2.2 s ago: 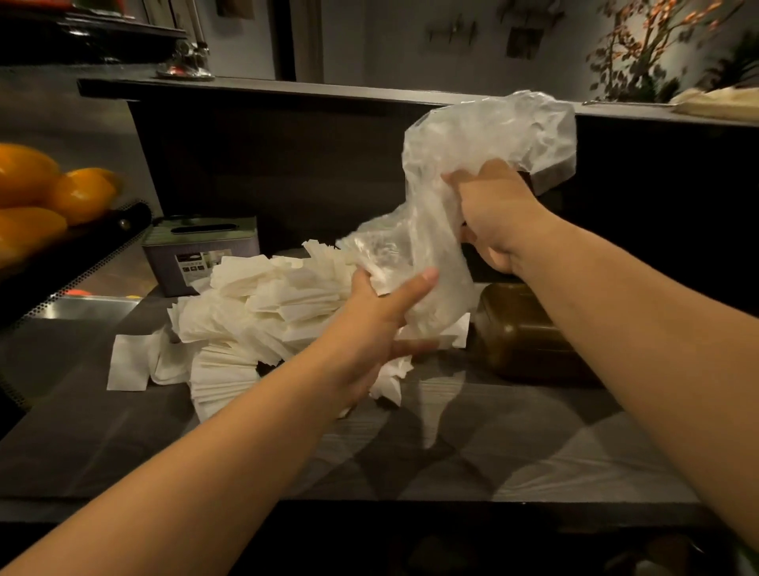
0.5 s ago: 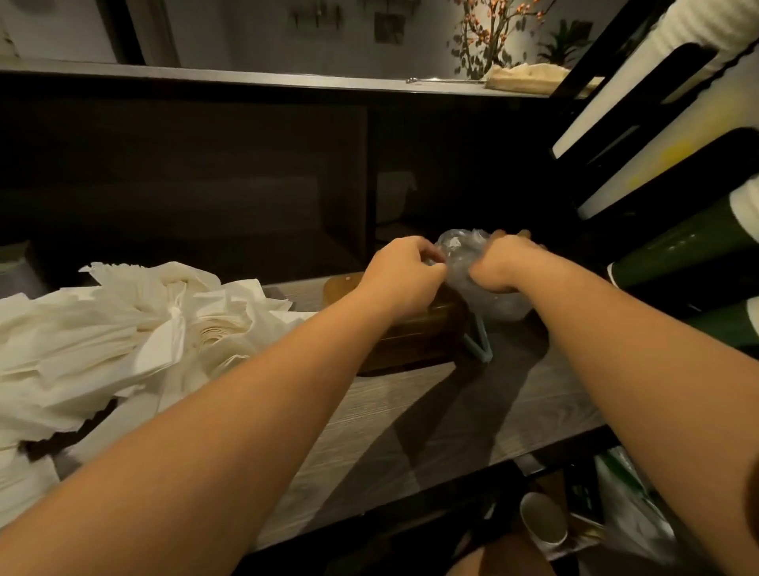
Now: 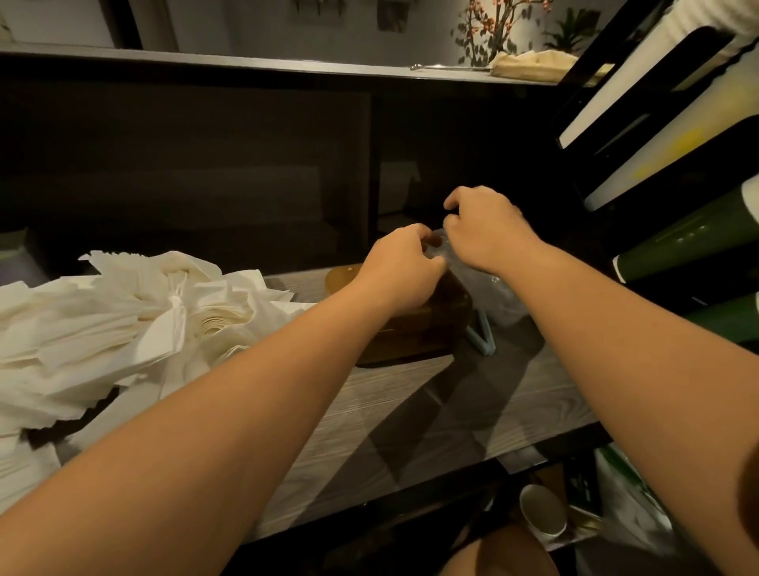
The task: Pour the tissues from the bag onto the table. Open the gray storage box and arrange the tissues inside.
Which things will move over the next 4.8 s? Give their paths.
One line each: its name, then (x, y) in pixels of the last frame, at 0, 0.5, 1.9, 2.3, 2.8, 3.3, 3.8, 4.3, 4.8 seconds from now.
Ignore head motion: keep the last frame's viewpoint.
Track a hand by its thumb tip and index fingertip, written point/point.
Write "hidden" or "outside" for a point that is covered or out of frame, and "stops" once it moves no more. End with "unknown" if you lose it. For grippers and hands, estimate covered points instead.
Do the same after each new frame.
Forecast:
gray storage box: (18, 261) (18, 261) (44, 249) (201, 333) (274, 375) (229, 428) (205, 403) (198, 409) (205, 410)
green slotted lid: (12, 241) (12, 241) (34, 178) (197, 245) (257, 264) (215, 334) (205, 326) (193, 341) (178, 321)
left hand: (445, 251)/(441, 227) (178, 225)/(183, 219) outside (151, 338)/(159, 290) (268, 420)/(259, 356) (218, 462)/(204, 398) (183, 436)/(143, 362) (182, 442)/(47, 346) (184, 444)/(88, 372)
right hand: (446, 216)/(446, 198) (156, 182)/(153, 182) outside (172, 326)/(167, 304) (291, 394)/(263, 359) (211, 451)/(199, 402) (114, 435)/(167, 390) (96, 429)/(150, 390) (75, 397)/(155, 366)

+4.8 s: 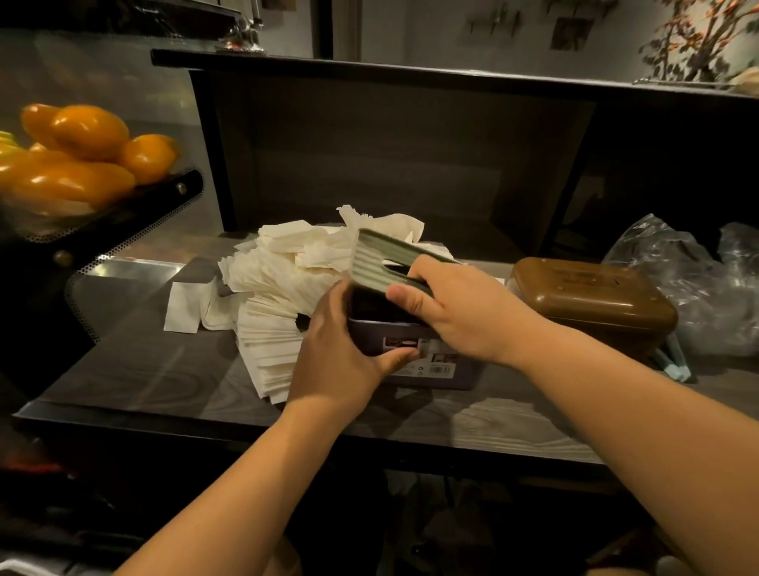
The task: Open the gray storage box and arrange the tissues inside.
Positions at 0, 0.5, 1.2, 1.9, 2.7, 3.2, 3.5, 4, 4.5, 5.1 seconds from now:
gray storage box: (409, 342) (436, 332) (465, 354) (442, 343) stops
green slotted lid: (406, 268) (561, 263) (592, 269) stops
stack of white tissues: hidden hidden hidden hidden hidden (425, 281) (428, 278) (456, 248) (447, 234) (440, 242)
left hand: (418, 353)/(367, 282) (427, 365)/(386, 320) (437, 387)/(403, 347) (348, 281)/(380, 293) (385, 266)/(400, 282) (382, 265)/(395, 279) (385, 260)/(403, 273) (389, 253)/(403, 263) (409, 233)/(410, 237) (414, 229)/(435, 250)
right hand: (386, 289)/(407, 291) (531, 284)/(545, 264) (484, 277)/(474, 254) (497, 245)/(455, 291) (446, 317)/(438, 307) (440, 278)/(431, 248) (433, 277)/(420, 252) (457, 247)/(455, 229) (457, 213)/(453, 206) (446, 221)/(434, 220)

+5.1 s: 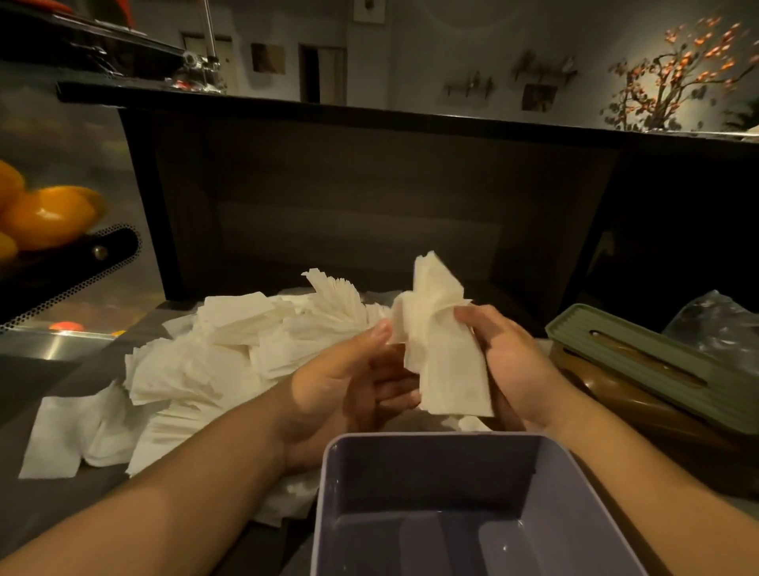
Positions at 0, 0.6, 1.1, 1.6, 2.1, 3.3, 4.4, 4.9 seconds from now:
stack of white tissues: (444, 338) (423, 354) (442, 341) (403, 353) (401, 363) (400, 361) (385, 364) (406, 378)
left hand: (407, 333)/(436, 343) (373, 309)/(380, 293) (366, 307)/(429, 359) (428, 384)/(416, 326) (370, 317)/(402, 318) (369, 314)/(400, 339) (377, 327)/(406, 326) (427, 381)/(434, 354)
right hand: (449, 302)/(432, 299) (433, 317)/(416, 314) (474, 311)/(440, 285) (416, 334)/(405, 327) (407, 351)/(419, 319) (412, 366)/(421, 333) (453, 310)/(430, 292) (406, 363)/(402, 323)

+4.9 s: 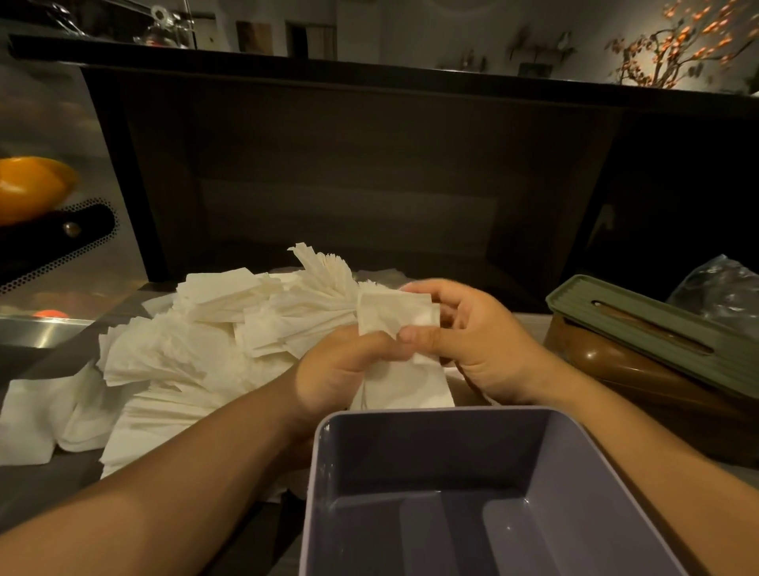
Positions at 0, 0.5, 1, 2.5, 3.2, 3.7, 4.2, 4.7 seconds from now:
stack of white tissues: (400, 350) (404, 330) (406, 322) (387, 320) (386, 335) (411, 329) (416, 358) (421, 364)
left hand: (421, 352)/(429, 326) (403, 342)/(390, 294) (366, 269)/(392, 300) (408, 312)/(409, 294) (395, 311)/(410, 294) (416, 371)/(416, 314) (450, 395)/(415, 309) (439, 389)/(408, 307)
right hand: (399, 334)/(394, 294) (415, 338)/(410, 285) (431, 298)/(453, 239) (420, 300)/(406, 287) (408, 310)/(399, 313) (429, 310)/(429, 267) (430, 363)/(430, 299) (444, 379)/(435, 309)

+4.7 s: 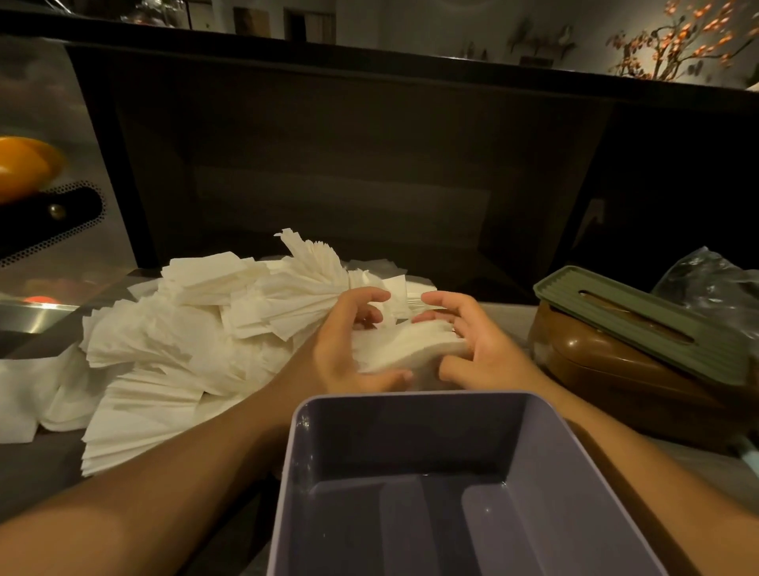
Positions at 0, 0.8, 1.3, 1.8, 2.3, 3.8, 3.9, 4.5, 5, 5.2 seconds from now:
stack of white tissues: (406, 350) (407, 330) (393, 329) (383, 324) (391, 313) (362, 324) (373, 327) (419, 271) (403, 458) (378, 496)
left hand: (422, 373)/(394, 293) (390, 361)/(389, 295) (392, 322)/(387, 303) (384, 328)/(367, 287) (348, 268)/(397, 284) (374, 350)/(400, 309) (374, 356)/(399, 309) (381, 223)/(401, 258) (337, 400)/(326, 322) (367, 512)/(386, 482)
right hand: (430, 366)/(421, 296) (434, 338)/(446, 275) (396, 303)/(384, 239) (387, 297)/(371, 290) (398, 297)/(385, 291) (388, 294)/(381, 292) (375, 304)/(371, 307) (413, 242)/(401, 243) (386, 477)/(393, 437) (364, 518)/(371, 507)

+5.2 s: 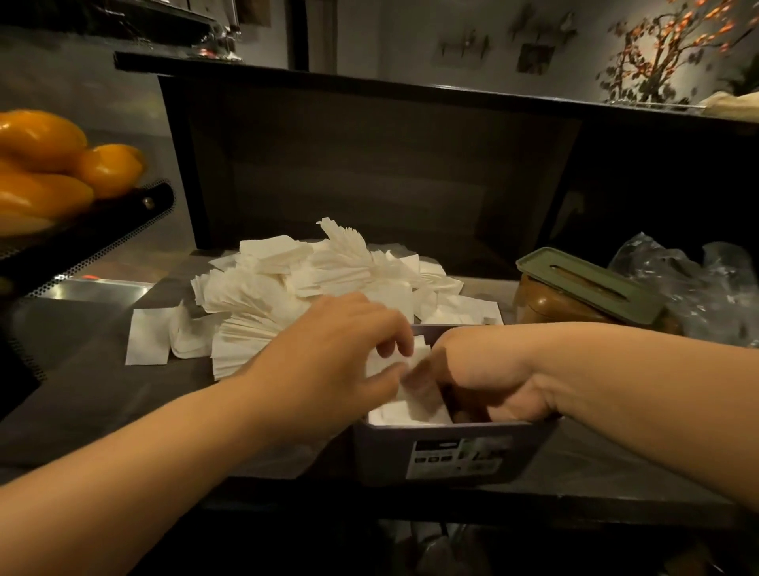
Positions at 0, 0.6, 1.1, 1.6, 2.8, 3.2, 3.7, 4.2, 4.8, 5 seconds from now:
stack of white tissues: (409, 386) (412, 391) (419, 408) (390, 400) stops
small bunch of white tissues: hidden hidden hidden (455, 304) (454, 285) (448, 272) (444, 287) (439, 275) (438, 282) (428, 286)
left hand: (414, 364)/(422, 355) (422, 400)/(407, 414) (412, 409)/(394, 427) (417, 262)/(420, 273) (421, 271)/(421, 261) (437, 286)/(438, 285) (427, 293)/(422, 278) (428, 308)/(419, 272) (415, 263)/(444, 276) (430, 288)/(440, 285)
right hand: (403, 393)/(404, 394) (417, 373)/(429, 396) (411, 383)/(382, 379) (460, 281)/(439, 276) (454, 269)/(458, 265) (450, 259)/(435, 250) (460, 256)/(460, 250) (443, 260)/(443, 252) (451, 266)/(445, 252) (441, 265)/(447, 247)

